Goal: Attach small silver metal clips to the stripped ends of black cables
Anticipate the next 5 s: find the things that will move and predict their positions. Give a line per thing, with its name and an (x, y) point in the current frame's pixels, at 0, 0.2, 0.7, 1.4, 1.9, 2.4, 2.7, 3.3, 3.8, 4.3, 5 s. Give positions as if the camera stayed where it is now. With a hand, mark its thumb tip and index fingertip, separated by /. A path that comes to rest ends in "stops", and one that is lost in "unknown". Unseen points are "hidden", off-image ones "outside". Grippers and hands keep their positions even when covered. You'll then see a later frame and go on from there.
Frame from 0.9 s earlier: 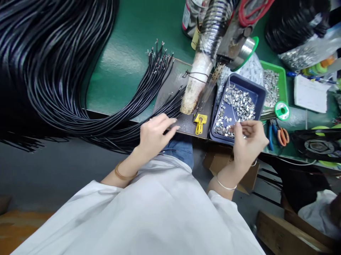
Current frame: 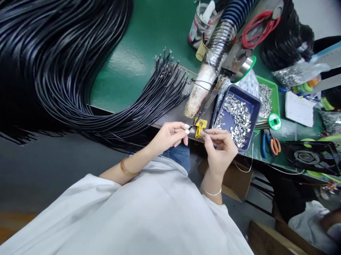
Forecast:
black cable: (180, 131) (181, 131) (181, 135) (189, 136) (181, 134) (181, 133) (181, 131) (181, 133) (182, 134) (188, 137) (180, 131)
small silver metal clip: (203, 132) (200, 130) (195, 131) (196, 133) (198, 130) (194, 129) (193, 128) (194, 130) (193, 132) stops
left hand: (195, 133)/(190, 133) (195, 131)/(190, 136) (197, 138)/(192, 136) (191, 135)/(193, 135) (191, 134)/(189, 139) (195, 131)/(189, 137) (197, 130)/(189, 135) (193, 134)/(189, 137) (190, 134)/(190, 137) (190, 137)/(191, 140) (195, 134)/(190, 136)
right hand: (206, 134)/(209, 139) (202, 132)/(201, 136) (197, 133)/(196, 133) (198, 136)/(196, 134) (200, 135)/(199, 134) (197, 133)/(194, 131) (195, 133)/(193, 132) (196, 133)/(194, 132) (196, 134)/(194, 133) (195, 136)/(194, 135) (200, 141)/(201, 138)

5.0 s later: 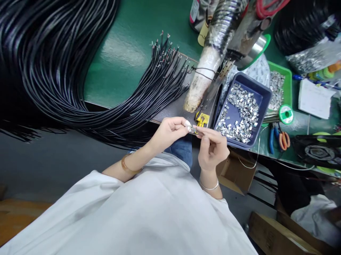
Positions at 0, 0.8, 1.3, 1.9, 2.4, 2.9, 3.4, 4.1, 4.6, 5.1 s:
small silver metal clip: (194, 130) (196, 121) (196, 121) (196, 121) (196, 125) (196, 122) (197, 121) (195, 129) (192, 129) (196, 126)
left hand: (196, 130)/(191, 132) (197, 123)/(194, 125) (196, 122)/(194, 125) (196, 125)/(193, 127) (194, 128)/(192, 130) (195, 126)/(192, 127) (195, 124)/(193, 127) (192, 133)/(192, 133) (188, 131)/(190, 132) (193, 130)/(194, 128)
right hand: (202, 137)/(202, 135) (198, 126)/(197, 126) (197, 126)/(197, 127) (198, 127)/(197, 128) (223, 137)/(235, 131) (199, 127)/(198, 128) (198, 127)/(199, 127) (199, 133)/(199, 130) (193, 132)/(194, 131) (215, 131)/(218, 126)

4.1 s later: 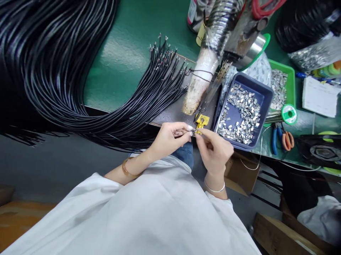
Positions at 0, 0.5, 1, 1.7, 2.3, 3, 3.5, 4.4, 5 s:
black cable: hidden hidden hidden hidden hidden hidden hidden (183, 140) (182, 133)
small silver metal clip: (194, 132) (192, 131) (195, 129) (196, 123) (196, 126) (194, 136) hidden hidden hidden
small silver metal clip: hidden hidden hidden hidden hidden hidden hidden (228, 132) (196, 131)
thin silver solder wire: (261, 151) (257, 151) (255, 152) (261, 149) (262, 151) (264, 155) (239, 113) (255, 171) (266, 154)
left hand: (191, 135)/(191, 135) (188, 134)/(189, 134) (192, 133)/(193, 130) (196, 124)/(195, 127) (195, 127)/(193, 129) (190, 137)/(187, 141) (172, 115)/(173, 113) (185, 146)/(185, 139) (197, 137)/(192, 139)
right hand: (198, 135)/(198, 132) (192, 134)/(193, 133) (215, 133)/(217, 129) (197, 127)/(197, 129) (200, 130)/(200, 131) (225, 135)/(224, 135) (234, 130)/(234, 133) (226, 128)/(231, 135) (197, 133)/(195, 133)

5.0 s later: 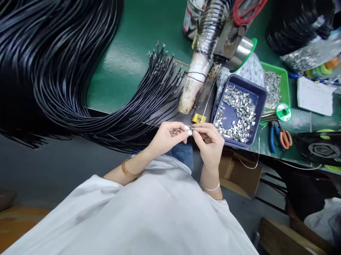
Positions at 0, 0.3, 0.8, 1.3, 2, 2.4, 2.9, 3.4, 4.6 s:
black cable: (179, 132) (181, 134) (177, 130) (176, 131) (180, 135) (175, 129) (177, 130) (177, 126) (178, 124)
small silver metal clip: (192, 129) (193, 131) (199, 126) (193, 128) (206, 124) (193, 126) (192, 129) (192, 126) (192, 122)
thin silver solder wire: (259, 149) (259, 149) (256, 147) (254, 146) (253, 147) (253, 147) (252, 146) (252, 146) (253, 143)
left hand: (194, 135)/(190, 137) (191, 134)/(190, 137) (191, 131)/(187, 129) (189, 132)/(189, 131) (189, 137)/(191, 136) (188, 132)/(187, 129) (190, 133)/(188, 132) (191, 130)/(190, 129) (191, 126)/(190, 125)
right hand: (194, 131)/(192, 132) (195, 133)/(192, 133) (201, 133)/(198, 130) (194, 134)/(193, 133) (205, 130)/(205, 130) (196, 133)/(196, 133) (197, 134)/(199, 134) (193, 133)/(194, 133) (194, 127)/(193, 128)

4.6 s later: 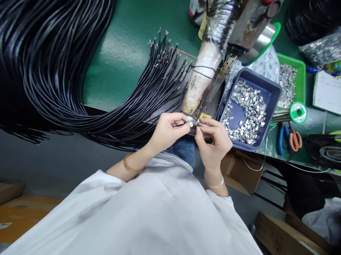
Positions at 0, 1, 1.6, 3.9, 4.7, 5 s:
black cable: (181, 124) (181, 126) (180, 131) (164, 116) hidden hidden
black cable: hidden hidden hidden hidden (180, 138) (174, 130)
thin silver solder wire: (266, 151) (265, 150) (265, 153) hidden (267, 156) (268, 159)
left hand: (196, 127)/(194, 126) (194, 127)/(194, 128) (193, 131)/(191, 134) (169, 116)/(172, 111) (197, 142)/(194, 142) (187, 131)/(184, 131)
right hand: (199, 129)/(197, 130) (198, 129)/(197, 128) (200, 133)/(200, 133) (228, 149)/(235, 140) (243, 123)/(240, 124) (252, 126)/(255, 132)

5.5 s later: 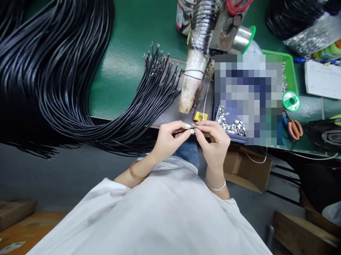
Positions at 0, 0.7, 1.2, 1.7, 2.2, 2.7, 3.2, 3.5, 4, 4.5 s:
black cable: (181, 131) (180, 133) (178, 130) (178, 127) (181, 130) (179, 128) (180, 129) (179, 128) (178, 124) (179, 121)
small silver metal clip: (194, 127) (196, 127) (191, 129) (191, 127) (194, 131) (192, 127) (192, 128) (192, 127) (192, 123) (192, 120)
thin silver solder wire: (266, 151) (263, 153) (259, 151) (259, 144) (260, 151) (258, 150) (258, 151) (259, 151) (258, 150) (259, 148)
left hand: (194, 131)/(191, 132) (196, 132)/(192, 137) (195, 133)/(188, 132) (194, 127)/(189, 129) (197, 136)/(195, 133) (196, 130)/(189, 130) (195, 132)/(194, 133) (195, 130)/(192, 129) (196, 125)/(190, 125) (194, 122)/(192, 124)
right hand: (197, 129)/(194, 128) (201, 130)/(200, 129) (195, 134)/(194, 133) (208, 131)/(210, 131) (198, 132)/(201, 134) (195, 134)/(194, 133) (195, 132)/(194, 130) (205, 129)/(205, 127) (194, 131)/(194, 130) (195, 125)/(194, 124)

